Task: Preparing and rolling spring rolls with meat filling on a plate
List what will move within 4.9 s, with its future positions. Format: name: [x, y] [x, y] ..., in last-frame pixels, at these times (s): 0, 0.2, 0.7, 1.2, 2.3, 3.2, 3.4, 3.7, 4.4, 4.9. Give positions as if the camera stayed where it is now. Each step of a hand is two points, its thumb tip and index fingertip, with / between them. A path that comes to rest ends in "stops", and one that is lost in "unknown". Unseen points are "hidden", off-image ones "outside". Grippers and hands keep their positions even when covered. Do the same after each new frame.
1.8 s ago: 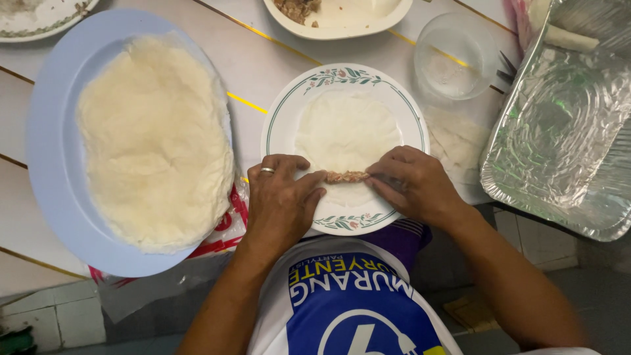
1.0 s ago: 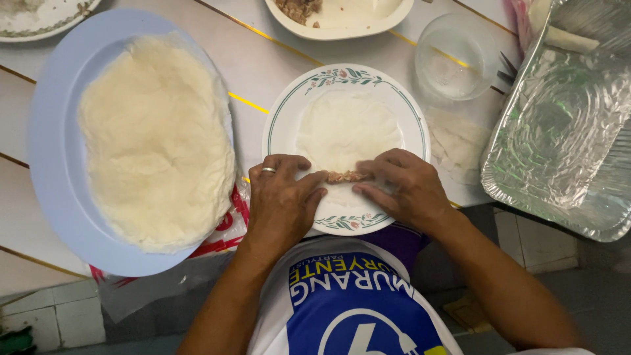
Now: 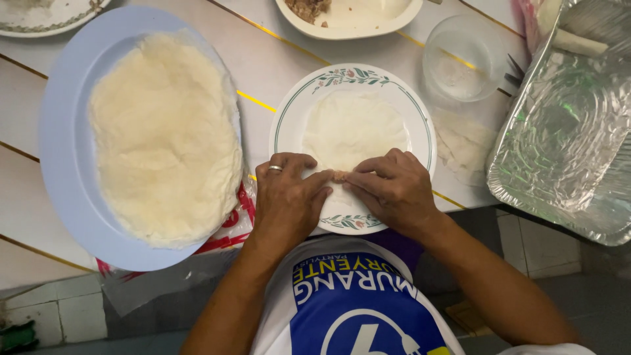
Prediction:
log of meat filling: [348, 177] [348, 176] [350, 176] [355, 175] [372, 175] [375, 173] [376, 173] [377, 172] [362, 174] [353, 177]
left hand: [328, 190]/[333, 177] [328, 188]/[333, 177] [327, 189]/[333, 176] [332, 191]/[335, 176] [370, 179]/[373, 175] [374, 177]/[374, 176] [372, 177]/[373, 177] [373, 175]/[373, 174] [353, 191]/[357, 170] [341, 192]/[340, 177]
right hand: [351, 180]/[349, 178] [345, 182]/[343, 170] [360, 182]/[356, 169] [382, 180]/[378, 169] [382, 176]/[382, 171] [382, 177]/[385, 171] [383, 176]/[386, 170] [392, 172]/[393, 170] [399, 160]/[398, 155] [371, 28]/[386, 41]

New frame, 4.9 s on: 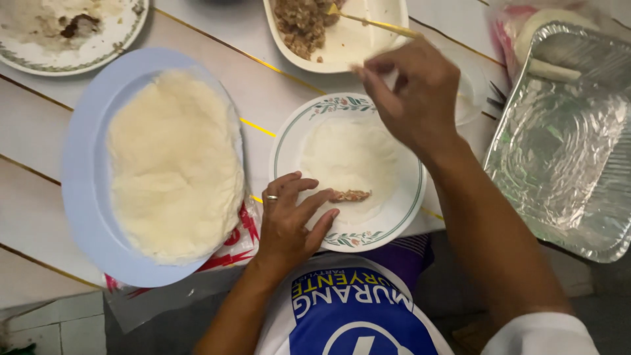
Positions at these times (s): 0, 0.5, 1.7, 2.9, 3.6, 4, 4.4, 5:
left hand: [334, 209]/[332, 194] [324, 211]/[320, 190] [328, 207]/[327, 196] [327, 207]/[326, 196] [326, 208]/[327, 187] [327, 208]/[326, 195] stops
right hand: [355, 64]/[369, 74] [340, 99]/[346, 95] [339, 203]/[341, 184] [339, 197]/[337, 195] [344, 200]/[342, 191] [340, 198]/[339, 191] [349, 196]/[347, 193] [360, 194]/[353, 193]

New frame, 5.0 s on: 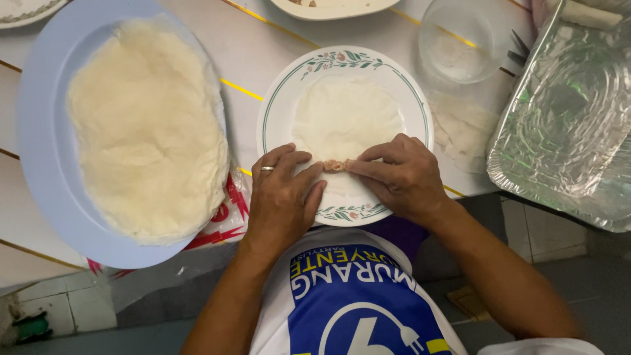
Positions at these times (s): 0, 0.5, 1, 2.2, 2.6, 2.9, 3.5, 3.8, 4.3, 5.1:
right hand: [357, 167]/[349, 165] [363, 173]/[369, 152] [361, 168]/[361, 158] [352, 167]/[350, 165] [351, 168]/[349, 158] [350, 167]/[347, 159] [355, 171]/[353, 147] [362, 171]/[358, 143] [355, 171]/[354, 154] [369, 173]/[371, 141]

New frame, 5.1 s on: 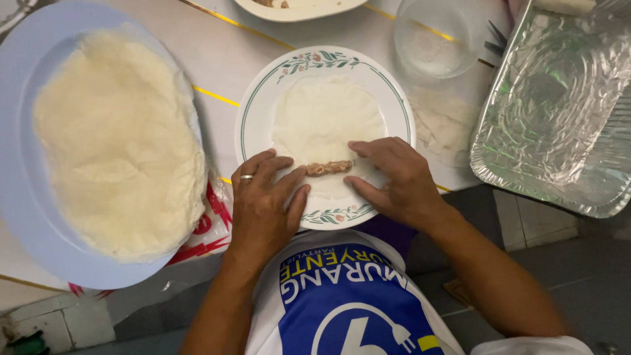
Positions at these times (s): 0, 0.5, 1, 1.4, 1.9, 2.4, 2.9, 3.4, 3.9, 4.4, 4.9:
log of meat filling: [328, 168] [325, 168] [315, 169] [312, 169] [315, 169] [311, 170] [312, 169] [309, 170] [311, 169] [317, 168] [324, 168]
right hand: [350, 175]/[349, 143] [344, 172]/[343, 162] [322, 173]/[322, 169] [319, 170]/[320, 164] [324, 172]/[323, 166] [317, 169]/[315, 162] [318, 172]/[315, 163] [314, 172]/[311, 164] [318, 169]/[316, 164] [330, 170]/[328, 168] [340, 174]/[335, 158]

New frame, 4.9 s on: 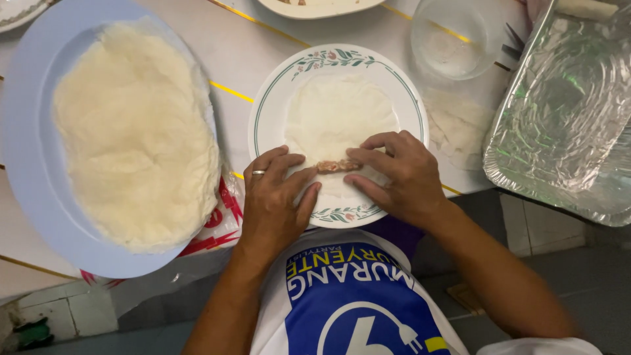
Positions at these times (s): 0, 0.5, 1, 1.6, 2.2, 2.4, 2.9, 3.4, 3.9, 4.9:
right hand: [353, 172]/[349, 156] [357, 169]/[350, 157] [355, 169]/[352, 155] [361, 165]/[357, 159] [351, 167]/[348, 160] [353, 173]/[352, 146] [367, 166]/[361, 156] [363, 168]/[357, 160] [367, 171]/[367, 147] [343, 166]/[339, 164]

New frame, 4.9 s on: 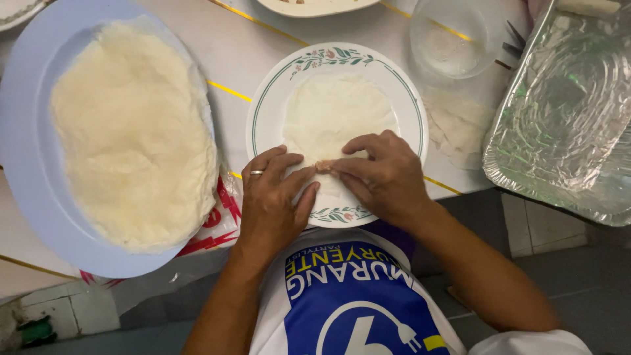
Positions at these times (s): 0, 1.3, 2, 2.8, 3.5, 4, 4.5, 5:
left hand: [315, 183]/[314, 173] [317, 184]/[315, 172] [322, 204]/[313, 175] [324, 192]/[322, 185] [319, 167]/[322, 163] [321, 159]/[324, 146] [315, 158]/[318, 144] [332, 160]/[333, 159]
right hand: [340, 166]/[336, 164] [366, 183]/[367, 150] [360, 179]/[352, 161] [364, 181]/[360, 167] [365, 157]/[361, 135] [353, 176]/[349, 174] [351, 164]/[344, 160] [352, 165]/[347, 155]

